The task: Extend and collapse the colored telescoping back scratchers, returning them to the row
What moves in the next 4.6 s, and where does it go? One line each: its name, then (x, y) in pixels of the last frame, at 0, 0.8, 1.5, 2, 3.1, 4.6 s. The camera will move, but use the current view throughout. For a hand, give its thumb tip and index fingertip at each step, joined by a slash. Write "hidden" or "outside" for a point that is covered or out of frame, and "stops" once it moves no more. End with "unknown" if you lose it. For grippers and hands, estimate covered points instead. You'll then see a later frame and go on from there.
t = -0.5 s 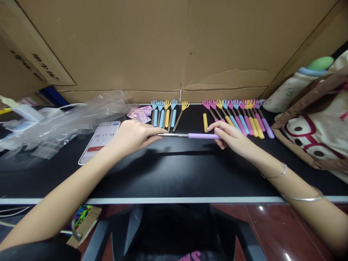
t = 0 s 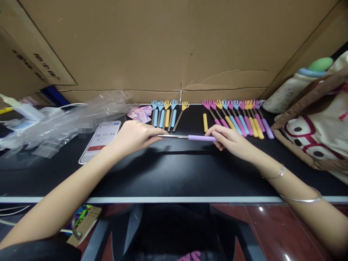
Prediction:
left hand: (161, 137)/(162, 133) (161, 135)/(161, 131) (162, 136)/(162, 132) (163, 136)/(163, 132) (164, 136)/(163, 133) (161, 136)/(155, 137)
right hand: (210, 132)/(207, 137) (212, 130)/(210, 135) (213, 127)/(211, 131) (218, 126)/(212, 133) (222, 128)/(217, 132) (214, 140)/(224, 149)

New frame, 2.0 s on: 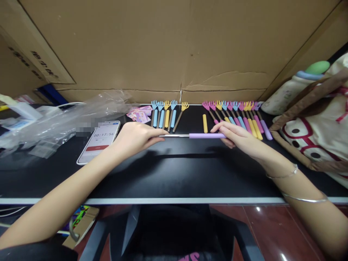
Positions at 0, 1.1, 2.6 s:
left hand: (163, 136)/(163, 133) (163, 137)/(162, 133) (161, 136)/(154, 138)
right hand: (218, 128)/(211, 134) (222, 129)/(217, 133) (213, 141)/(223, 150)

